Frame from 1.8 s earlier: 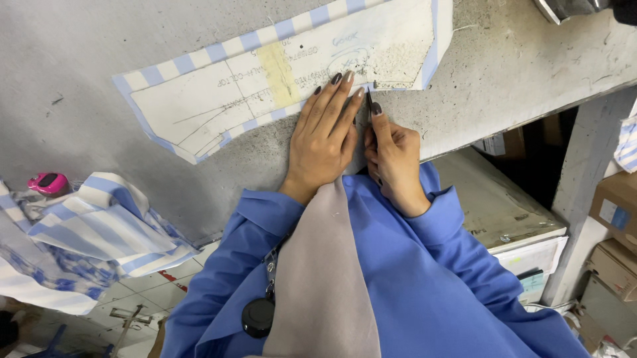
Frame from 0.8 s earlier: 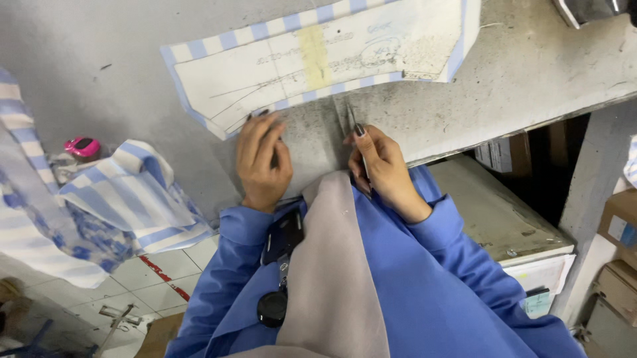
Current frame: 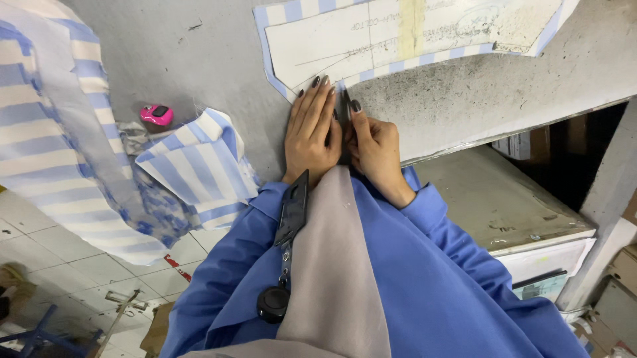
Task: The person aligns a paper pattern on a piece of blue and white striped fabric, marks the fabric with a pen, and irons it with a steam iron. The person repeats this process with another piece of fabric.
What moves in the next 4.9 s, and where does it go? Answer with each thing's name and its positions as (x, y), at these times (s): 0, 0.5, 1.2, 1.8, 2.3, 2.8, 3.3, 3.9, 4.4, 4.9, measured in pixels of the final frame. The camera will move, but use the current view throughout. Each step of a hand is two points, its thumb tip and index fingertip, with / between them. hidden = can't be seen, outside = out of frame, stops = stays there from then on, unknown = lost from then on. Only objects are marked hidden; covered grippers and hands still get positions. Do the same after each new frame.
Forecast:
white paper collar pattern: (410, 32) (408, 30) (410, 29) (417, 31) (427, 25) (422, 19) (418, 20) (428, 38) (421, 37) (419, 41)
blue and white striped fabric piece: (413, 63) (411, 64) (413, 63) outside outside outside outside outside outside (418, 4)
black and silver thread snips: (347, 109) (349, 112) (347, 106) (390, 127) (397, 132) stops
steel steam iron: outside outside outside outside outside outside outside (565, 51) (598, 31) (570, 105)
left hand: (334, 114)/(338, 91) (333, 113)/(339, 89) (334, 113)/(339, 91) (343, 112)/(357, 89) (437, 80)/(434, 65) (450, 52)/(447, 55) (451, 54)/(443, 49) (426, 81)/(406, 68) (404, 67)/(396, 73) (402, 67)/(391, 68)
right hand: (358, 111)/(348, 141) (355, 109)/(348, 139) (354, 104)/(346, 134) (390, 136)/(404, 115) (497, 43)/(497, 47) outside outside (513, 109)/(542, 70) (579, 47)/(609, 17) (534, 136)/(569, 107)

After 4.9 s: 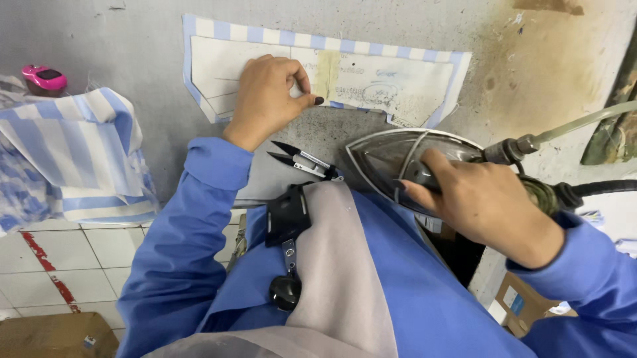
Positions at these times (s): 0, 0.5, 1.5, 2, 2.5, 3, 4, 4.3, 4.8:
white paper collar pattern: (326, 77) (320, 71) (318, 79) (308, 69) (321, 73) (244, 62) (244, 62) (332, 74) (351, 28)
steel steam iron: (438, 169) (391, 116) (399, 136) (368, 110) (390, 123) (328, 95) (511, 96) (584, 70) (584, 70)
left hand: (318, 99)/(305, 96) (293, 110)/(283, 93) (284, 102)/(267, 87) (264, 110)/(258, 105) (258, 97)/(252, 91) (202, 92)/(210, 83) (249, 88)/(211, 48) (225, 115)/(207, 87) (225, 119)/(204, 88)
right hand: (407, 188)/(436, 170) (348, 151)/(381, 123) (364, 184)/(368, 149) (324, 146)/(339, 111) (353, 165)/(365, 137) (270, 134)/(300, 109) (530, 79)/(548, 77) (466, 61)/(465, 43) (374, 38)/(398, 22)

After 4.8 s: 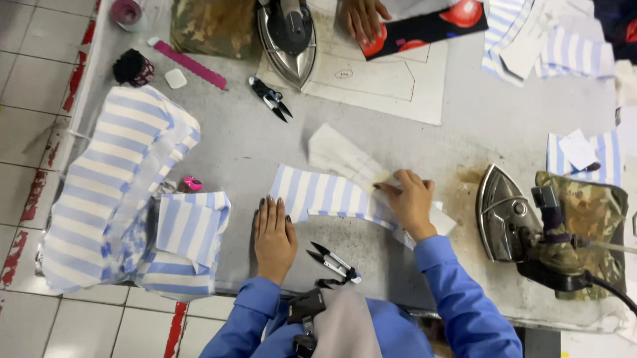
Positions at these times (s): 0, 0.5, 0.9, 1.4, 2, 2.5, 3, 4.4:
white paper collar pattern: (370, 177) (347, 239) (331, 264) stops
blue and white striped fabric piece: (333, 195) (333, 195) (333, 195) (333, 195) (333, 195) (333, 195) (333, 195) (356, 200)
blue and white striped fabric piece: (191, 229) (191, 229) (197, 227) (209, 225) (395, 254) (360, 227) (387, 234) (356, 197)
left hand: (287, 220)/(281, 200) (284, 227)/(276, 205) (195, 232)/(165, 220) (195, 237)/(198, 237) (338, 245)/(341, 228) (288, 208)/(292, 195) (361, 229)/(357, 222) (288, 183)/(282, 169)
right hand: (381, 188)/(394, 181) (366, 254)/(359, 225) (397, 175)/(447, 141) (229, 244)/(217, 203) (445, 255)/(435, 242) (417, 249)/(419, 243) (350, 253)/(359, 230) (425, 209)/(431, 193)

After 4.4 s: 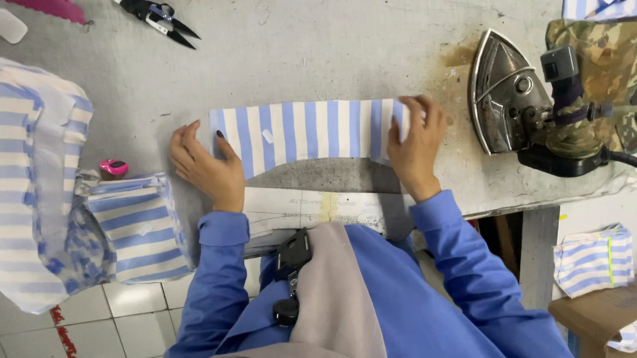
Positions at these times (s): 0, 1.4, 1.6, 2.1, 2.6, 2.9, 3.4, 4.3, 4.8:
blue and white striped fabric piece: (309, 129) (142, 233) stops
blue and white striped fabric piece: (30, 179) (30, 179) (33, 179) (31, 180) (48, 26) outside (196, 158) (295, 170) (321, 145)
left hand: (219, 138)/(200, 125) (119, 274)/(94, 276) (37, 293)/(16, 298) outside (12, 215)/outside (29, 202)/outside (196, 241)/(142, 191) (264, 218)/(256, 181) (235, 172)/(232, 162)
right hand: (394, 123)/(397, 102) (142, 169)/(156, 170) (112, 175)/(112, 159) (51, 224)/outside outside outside (118, 270)/(120, 216) (355, 192)/(323, 174) (426, 153)/(425, 135)

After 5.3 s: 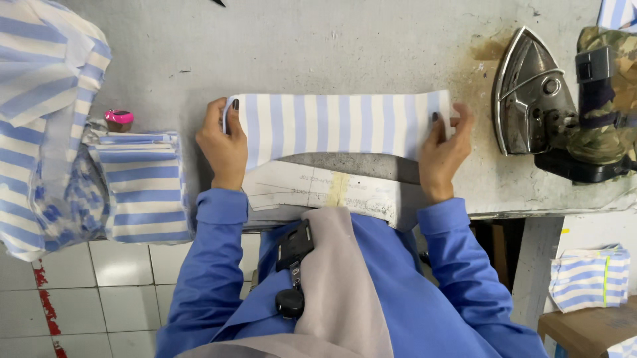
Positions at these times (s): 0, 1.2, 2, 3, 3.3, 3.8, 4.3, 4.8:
white paper collar pattern: (336, 190) (336, 190) (344, 196) (349, 196) (350, 195) (353, 197) (353, 173) (361, 189)
blue and white striped fabric piece: (336, 123) (339, 122) (339, 122) (342, 122) (341, 98) stops
left hand: (232, 108)/(230, 104) (226, 131)/(219, 103) (246, 201)/(240, 205) (230, 97)/(231, 99) (228, 105)/(219, 93) (271, 207)/(253, 200) (249, 150)/(260, 152) (246, 145)/(235, 125)
right hand: (442, 120)/(457, 105) (436, 150)/(454, 130) (423, 210)/(430, 203) (426, 207)/(426, 193) (426, 196)/(426, 194) (430, 202)/(432, 203) (437, 175)/(438, 164) (439, 186)/(443, 179)

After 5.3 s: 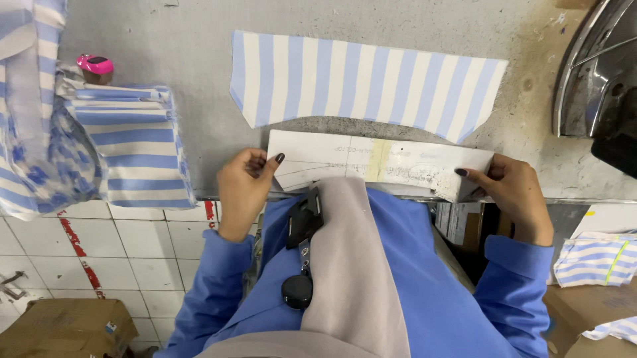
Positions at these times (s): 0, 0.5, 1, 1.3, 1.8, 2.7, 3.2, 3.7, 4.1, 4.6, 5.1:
white paper collar pattern: (378, 161) (378, 95) (368, 88) (368, 87) (372, 85) stops
blue and white striped fabric piece: (366, 83) (366, 83) (366, 83) (366, 83) (366, 83) (366, 83) (366, 83) (366, 83) (366, 83) (366, 83) (374, 54)
left hand: (276, 160)/(269, 161) (254, 93)/(247, 112) (246, 86)/(241, 100) (246, 86)/(242, 98) (251, 83)/(246, 94) (255, 77)/(247, 98) (258, 75)/(249, 96) (258, 73)/(248, 97) (255, 76)/(247, 96) (223, 72)/(219, 62) (241, 60)/(237, 63)
right hand: (463, 174)/(472, 181) (484, 102)/(493, 107) (476, 97)/(487, 114) (478, 97)/(487, 111) (477, 94)/(488, 105) (490, 98)/(505, 107) (487, 99)/(506, 107) (496, 123)/(500, 102) (471, 116)/(488, 95) (472, 117)/(481, 93) (474, 120)/(492, 93)

